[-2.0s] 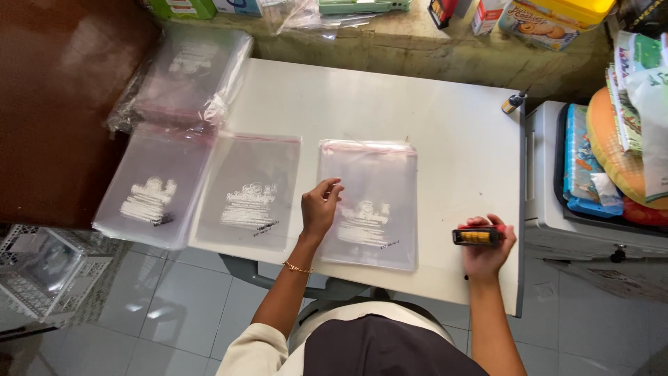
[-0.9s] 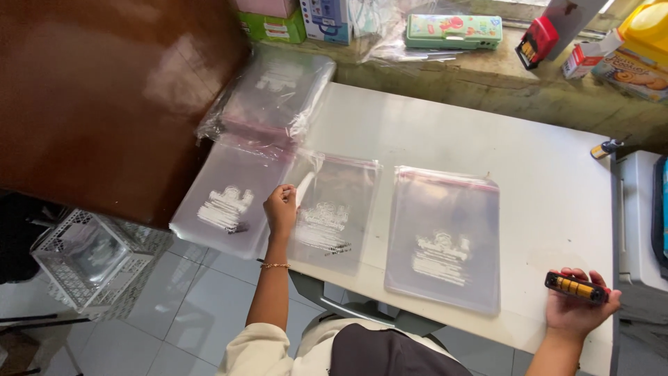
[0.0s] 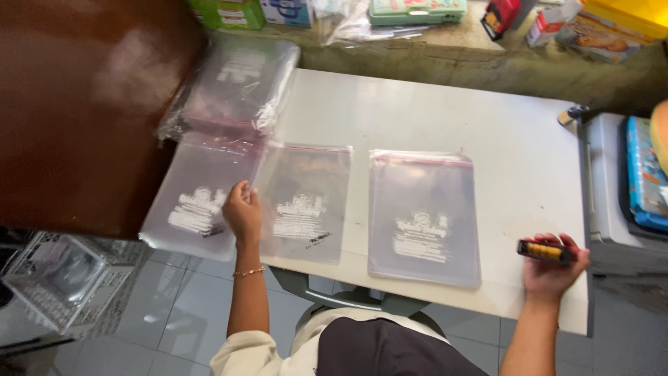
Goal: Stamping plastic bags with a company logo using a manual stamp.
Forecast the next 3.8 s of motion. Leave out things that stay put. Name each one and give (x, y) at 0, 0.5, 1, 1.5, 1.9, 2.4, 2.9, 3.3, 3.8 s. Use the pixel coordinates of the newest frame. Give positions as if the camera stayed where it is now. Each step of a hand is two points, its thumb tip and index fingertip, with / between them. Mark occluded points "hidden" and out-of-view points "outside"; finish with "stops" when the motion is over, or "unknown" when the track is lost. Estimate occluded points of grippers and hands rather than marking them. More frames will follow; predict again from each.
red and black self-inking stamp: (547, 252) (467, 259) (459, 258) (461, 262) (462, 263) (464, 259) (538, 260) (555, 278) (549, 269)
clear printed plastic bag: (423, 217) (423, 217) (423, 217) (429, 218) (433, 217) (426, 216) (427, 220) (370, 206) (304, 204)
left hand: (254, 193)/(247, 182) (372, 208)/(369, 198) (404, 201)/(385, 179) (405, 208)/(406, 187) (412, 207)/(410, 189) (402, 211)/(392, 193) (394, 207)/(395, 196) (329, 200)/(325, 184) (266, 194)/(264, 184)
right hand: (589, 251)/(564, 236) (457, 254)/(465, 250) (439, 249)/(448, 247) (448, 250)/(455, 262) (448, 249)/(456, 262) (448, 247)/(458, 259) (585, 255)/(556, 260) (595, 279)/(557, 257) (590, 270)/(559, 250)

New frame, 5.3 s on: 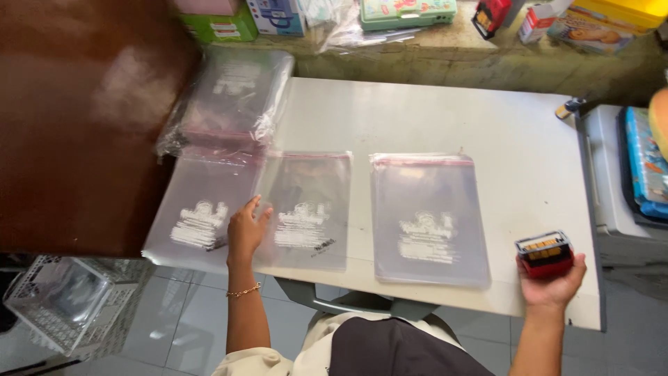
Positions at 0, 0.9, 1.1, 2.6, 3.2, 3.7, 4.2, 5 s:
red and black self-inking stamp: (545, 255) (458, 263) (460, 265) (454, 263) (454, 263) (454, 265) (581, 272) (581, 279)
clear printed plastic bag: (428, 218) (428, 218) (428, 218) (429, 215) (431, 214) (431, 218) (430, 217) (384, 194)
left hand: (270, 212)/(258, 197) (384, 196)/(374, 180) (397, 200)/(387, 183) (394, 204)/(392, 196) (386, 207)/(388, 203) (400, 205)/(398, 203) (396, 203)/(397, 195) (327, 191)/(328, 171)
right hand: (581, 256)/(559, 239) (436, 263)/(447, 254) (441, 257)/(448, 258) (442, 256)/(453, 263) (442, 256)/(452, 264) (438, 259)/(451, 260) (611, 258)/(591, 258) (614, 265)/(591, 266)

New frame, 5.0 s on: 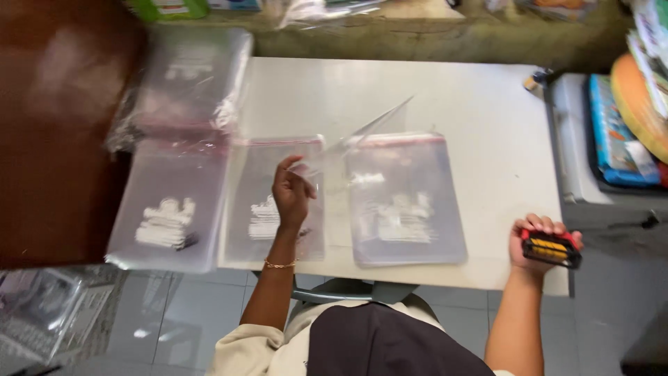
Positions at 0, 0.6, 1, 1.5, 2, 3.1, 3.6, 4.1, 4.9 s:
red and black self-inking stamp: (551, 248) (548, 242) (548, 240) (547, 240) (546, 241) (435, 241) stops
clear printed plastic bag: (360, 178) (274, 197) stops
left hand: (300, 179)/(300, 157) (228, 182)/(220, 165) (237, 185)/(225, 166) (246, 192)/(221, 164) (253, 195)/(231, 164) (308, 198)/(304, 190) (378, 193)/(364, 168) (387, 199)/(383, 171) (377, 191)/(364, 168)
right hand: (580, 233)/(560, 235) (574, 228)/(553, 226) (574, 226)/(552, 224) (576, 226)/(553, 225) (573, 226)/(553, 225) (421, 233)/(427, 233) (427, 234)/(428, 235) (424, 235)/(427, 239) (426, 229)/(430, 235)

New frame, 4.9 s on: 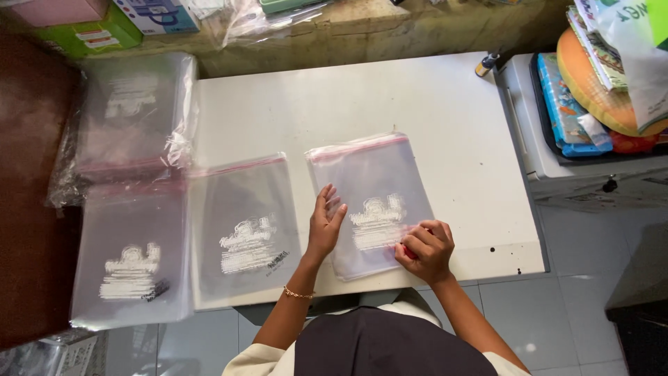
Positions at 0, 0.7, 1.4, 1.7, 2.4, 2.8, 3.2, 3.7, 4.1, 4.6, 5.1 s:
red and black self-inking stamp: (411, 251) (459, 233) (474, 237) (475, 235) (473, 238) (470, 239) (448, 233) (413, 242) (412, 240) (403, 244) (401, 244)
clear printed plastic bag: (372, 206) (374, 209) (248, 235) (245, 232) stops
left hand: (345, 207)/(329, 185) (344, 208)/(342, 190) (205, 232)/(194, 215) (197, 235)/(188, 217) (197, 237)/(179, 222) (200, 237)/(188, 225) (298, 211)/(294, 198) (347, 188)/(328, 170) (348, 192)/(340, 177) (342, 197)/(318, 170) (340, 196)/(333, 179)
right hand: (398, 240)/(403, 245) (485, 215)/(470, 223) (505, 225)/(487, 225) (506, 225)/(488, 226) (503, 226)/(486, 226) (500, 226)/(483, 225) (465, 217)/(459, 222) (399, 236)/(404, 235) (402, 229)/(403, 221) (391, 218)/(394, 221) (394, 219)/(391, 211)

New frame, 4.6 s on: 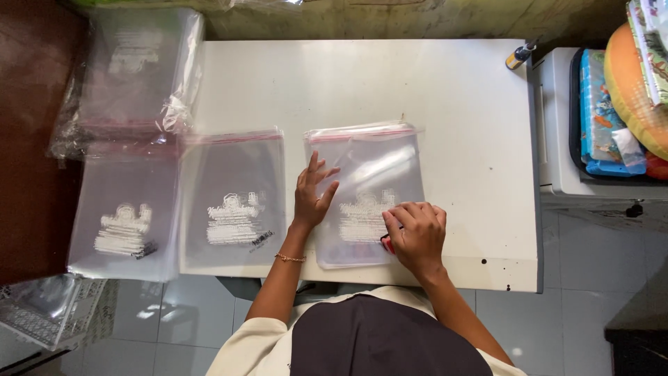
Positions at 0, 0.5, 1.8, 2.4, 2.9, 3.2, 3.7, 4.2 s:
red and black self-inking stamp: (392, 241) (392, 240) (405, 239) (462, 218) (500, 215) (502, 215) (495, 217) (495, 217)
clear printed plastic bag: (367, 194) (366, 195) (366, 195) (366, 195) (371, 196) (317, 187) (240, 203) (237, 203)
left hand: (338, 183)/(316, 151) (336, 181)/(332, 162) (337, 182)/(337, 169) (338, 182)/(338, 172) (331, 174)/(337, 167) (263, 170)/(264, 157) (202, 193)/(190, 179) (197, 193)/(184, 176)
right hand: (384, 213)/(388, 216) (388, 213)/(387, 205) (407, 225)/(413, 205) (457, 218)/(501, 195) (534, 227)/(518, 200) (535, 225)/(522, 202) (512, 225)/(518, 206) (511, 223)/(518, 206)

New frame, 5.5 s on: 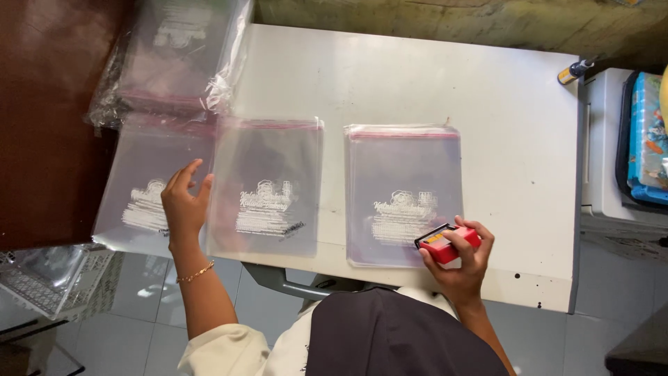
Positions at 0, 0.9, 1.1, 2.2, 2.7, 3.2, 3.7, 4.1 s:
red and black self-inking stamp: (448, 242) (445, 244) (444, 248) (438, 244) (502, 243) (521, 247) stops
clear printed plastic bag: (404, 195) (404, 195) (404, 195) (404, 195) (404, 195) (390, 188) (258, 187) (263, 190)
left hand: (211, 177)/(200, 161) (272, 197)/(264, 179) (298, 195)/(295, 176) (374, 183)/(361, 155) (374, 180)/(372, 158) (350, 171)/(348, 153) (224, 172)/(218, 156) (227, 171)/(223, 154)
right hand: (419, 247)/(443, 232) (420, 247)/(436, 231) (420, 249)/(435, 232) (413, 245)/(430, 235) (539, 243)/(528, 230) (568, 252)/(543, 233) (567, 257)/(542, 234) (566, 259)/(540, 232)

